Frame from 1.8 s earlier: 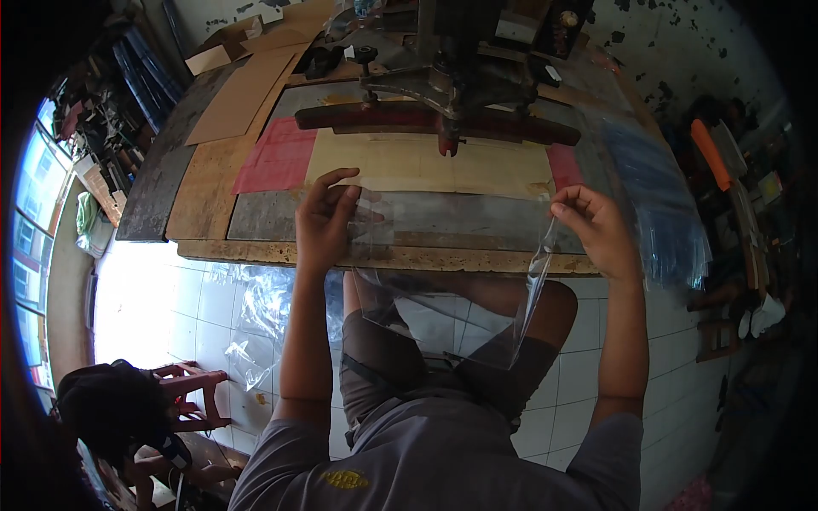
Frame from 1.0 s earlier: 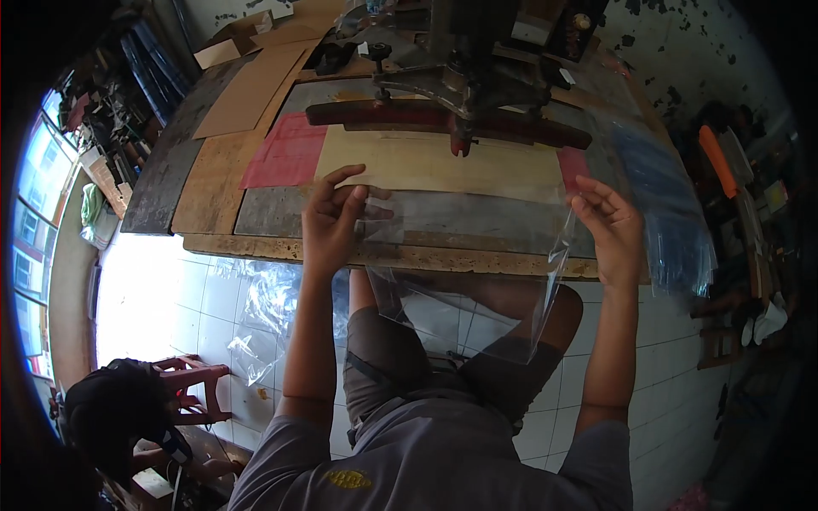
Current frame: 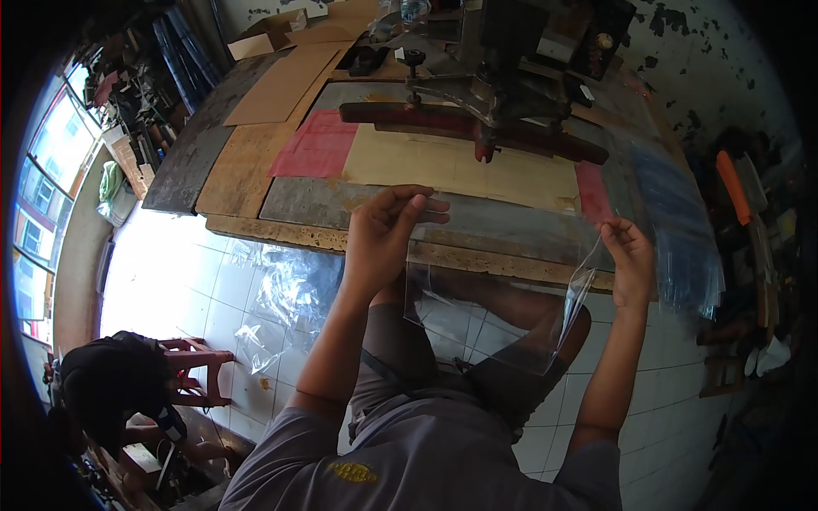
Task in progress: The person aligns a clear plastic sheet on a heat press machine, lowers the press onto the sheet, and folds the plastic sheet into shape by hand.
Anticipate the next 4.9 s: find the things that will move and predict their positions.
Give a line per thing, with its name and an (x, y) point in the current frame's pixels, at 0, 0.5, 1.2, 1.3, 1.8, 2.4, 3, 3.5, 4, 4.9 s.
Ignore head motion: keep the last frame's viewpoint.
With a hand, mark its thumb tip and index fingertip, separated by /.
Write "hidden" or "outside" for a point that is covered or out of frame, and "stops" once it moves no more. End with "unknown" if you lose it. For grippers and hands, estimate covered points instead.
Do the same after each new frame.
clear plastic sheet: (496, 278) (499, 276) (477, 291) (477, 284) (477, 270) (483, 316) (477, 300) (479, 289) (474, 244) (474, 235)
left hand: (422, 197)/(428, 193) (419, 199)/(427, 194) (391, 237)/(395, 230) (388, 245)/(391, 237) (393, 243)/(392, 240) (387, 226)/(390, 212) (388, 215)/(395, 216) (391, 206)/(396, 212) (404, 153)/(398, 162) (401, 163)/(398, 161)
right hand: (604, 228)/(606, 221) (604, 232)/(604, 226) (574, 266)/(570, 266) (568, 272)/(568, 266) (562, 275)/(568, 268) (606, 253)/(604, 248) (601, 245)/(600, 241) (596, 238)/(594, 236) (550, 179)/(554, 179) (553, 183)/(548, 179)

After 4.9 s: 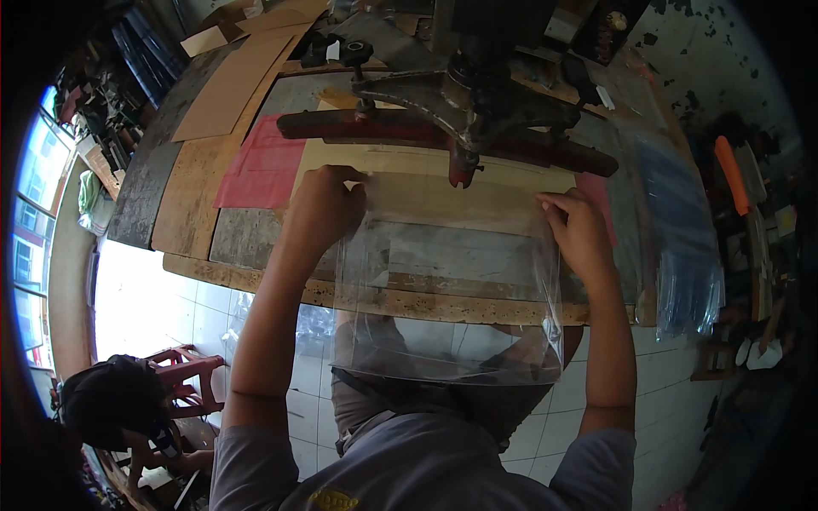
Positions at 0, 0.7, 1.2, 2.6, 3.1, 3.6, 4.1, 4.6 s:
clear plastic sheet: (450, 275) (458, 257) (460, 253) (454, 254) (460, 255) (447, 269) (454, 257) (456, 255)
left hand: (356, 187)/(354, 182) (366, 168)/(367, 161) (365, 167)/(367, 159) (364, 166)/(367, 155) (365, 174)/(368, 166) (324, 294)/(322, 270) (346, 292)/(313, 288) (355, 292)/(313, 287)
right hand: (549, 205)/(544, 198) (552, 186)/(547, 180) (554, 185)/(549, 176) (553, 189)/(548, 178) (554, 193)/(550, 182) (575, 267)/(574, 249) (583, 275)/(583, 263) (589, 277)/(588, 274)

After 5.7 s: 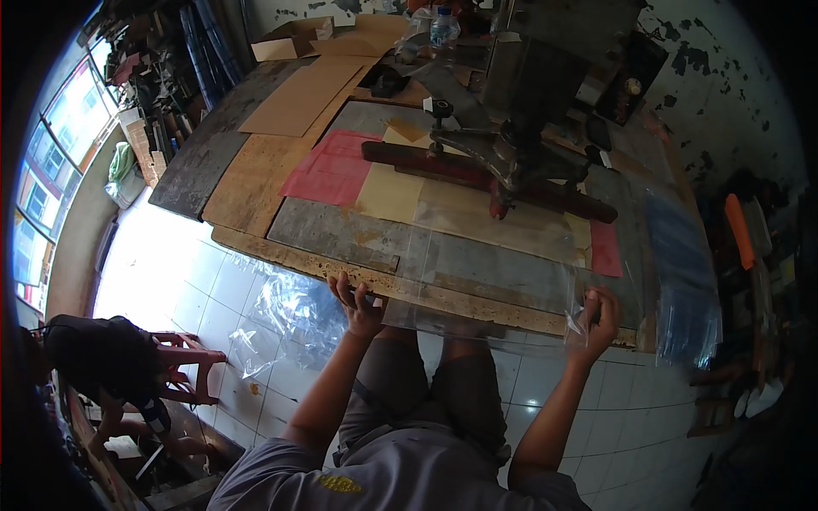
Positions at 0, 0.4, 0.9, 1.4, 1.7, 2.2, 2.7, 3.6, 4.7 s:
clear plastic sheet: (488, 268) (489, 268) (489, 267) (489, 267) (490, 267) (490, 267) (489, 266) (496, 263) (501, 292)
left hand: (391, 294)/(359, 282) (385, 291)/(362, 283) (386, 291)/(362, 283) (386, 291)/(362, 283) (386, 291)/(362, 283) (386, 291)/(362, 284) (387, 291)/(362, 283) (385, 298)/(364, 282) (411, 239)/(419, 229)
right hand: (595, 294)/(595, 293) (594, 294)/(594, 294) (594, 294)/(593, 295) (595, 294)/(593, 295) (595, 294)/(593, 295) (595, 294)/(593, 295) (595, 295)/(593, 295) (573, 250)/(571, 253) (592, 299)/(588, 292)

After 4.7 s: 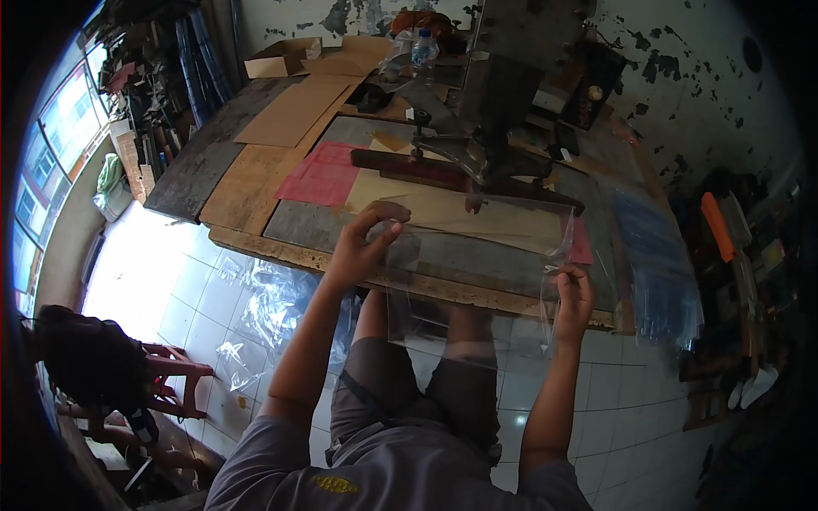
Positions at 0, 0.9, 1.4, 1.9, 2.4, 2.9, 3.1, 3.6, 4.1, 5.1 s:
clear plastic sheet: (478, 271) (462, 283) (461, 275) (461, 278) (478, 292) (480, 344) (481, 322) (447, 298) (463, 317) (509, 346)
left hand: (397, 224)/(404, 217) (383, 218)/(393, 221) (382, 214)/(392, 217) (381, 215)/(389, 219) (365, 265)/(403, 268) (450, 302)/(455, 294) (397, 255)/(407, 248) (333, 260)/(353, 246) (374, 271)/(380, 261) (481, 322)/(470, 250)
right hand: (562, 276)/(559, 270) (549, 277)/(549, 267) (545, 284)/(547, 272) (543, 285)/(545, 276) (563, 300)/(561, 297) (541, 345)/(534, 343) (592, 380)/(588, 367) (508, 378)/(509, 374) (478, 374)/(490, 330) (479, 348)/(480, 285)

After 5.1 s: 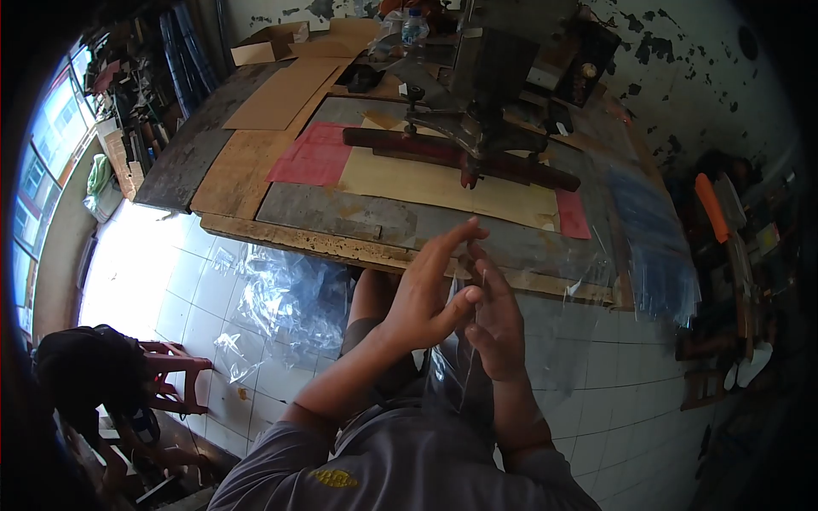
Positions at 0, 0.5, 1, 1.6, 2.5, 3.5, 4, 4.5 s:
clear plastic sheet: (514, 319) (514, 324) (516, 326) (517, 332) (515, 329) (514, 317) (501, 321) (490, 324)
left hand: (485, 295)/(470, 222) (480, 342)/(476, 239) (464, 354)/(459, 253) (463, 356)/(472, 273) (461, 327)/(457, 312) (438, 319)/(422, 305) (436, 331)/(420, 319) (451, 328)/(440, 272)
right hand: (484, 322)/(482, 257) (472, 340)/(458, 280) (443, 348)/(471, 274) (446, 365)/(473, 297) (454, 337)/(519, 288) (507, 349)/(548, 260) (525, 365)/(513, 258) (507, 365)/(454, 279)

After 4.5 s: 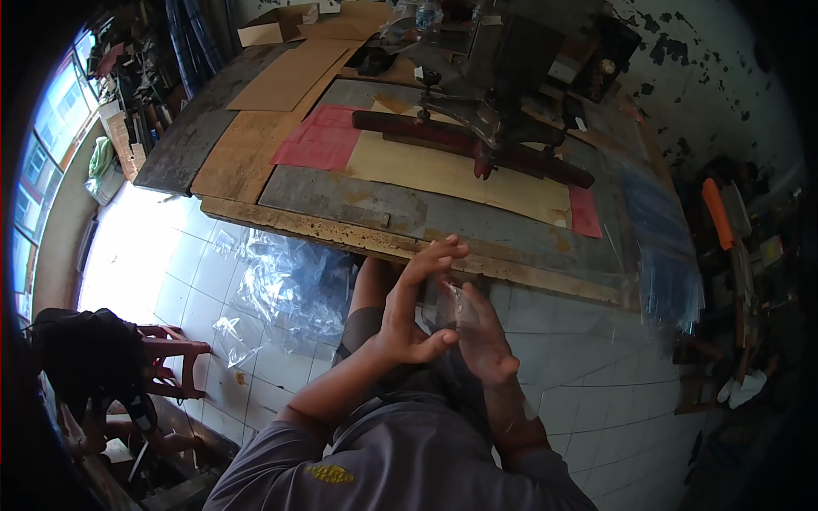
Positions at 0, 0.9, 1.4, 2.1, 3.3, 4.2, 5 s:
clear plastic sheet: (505, 326) (487, 338) (467, 341) (478, 338) (472, 347) (483, 338) (480, 325)
left hand: (465, 329)/(455, 268) (392, 330)/(394, 282) (456, 368)/(484, 257) (471, 369)/(492, 256) (463, 376)/(500, 268) (487, 378)/(493, 229) (427, 340)/(416, 208)
right hand: (519, 368)/(467, 274) (507, 376)/(494, 315) (433, 373)/(443, 317) (457, 352)/(474, 305) (433, 362)/(429, 343) (452, 355)/(481, 292) (498, 354)/(518, 305)

